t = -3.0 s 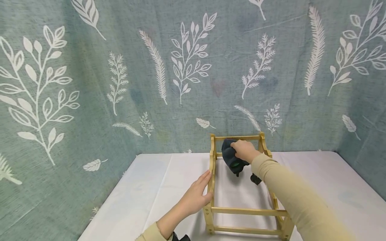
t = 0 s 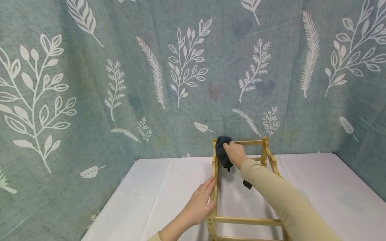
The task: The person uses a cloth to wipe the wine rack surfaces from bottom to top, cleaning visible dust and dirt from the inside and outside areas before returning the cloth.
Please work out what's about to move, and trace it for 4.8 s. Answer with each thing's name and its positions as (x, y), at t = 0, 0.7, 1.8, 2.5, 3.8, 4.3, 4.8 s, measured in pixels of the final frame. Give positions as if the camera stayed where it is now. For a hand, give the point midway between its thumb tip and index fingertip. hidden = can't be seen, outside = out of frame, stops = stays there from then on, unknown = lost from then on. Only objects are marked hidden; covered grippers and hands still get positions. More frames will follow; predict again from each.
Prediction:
dark gray cloth: (225, 152) hidden (250, 154) (274, 133) (333, 205) (329, 206) (329, 206)

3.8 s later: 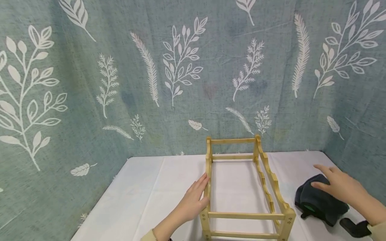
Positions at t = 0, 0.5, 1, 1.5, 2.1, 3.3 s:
wooden wine rack: (242, 189) (242, 189) (241, 189) (229, 188) (230, 187) hidden
left hand: (201, 185) (200, 193) (197, 194) (170, 174) (179, 175) unknown
right hand: (300, 172) (259, 157) (258, 158) (259, 172) (268, 164) unknown

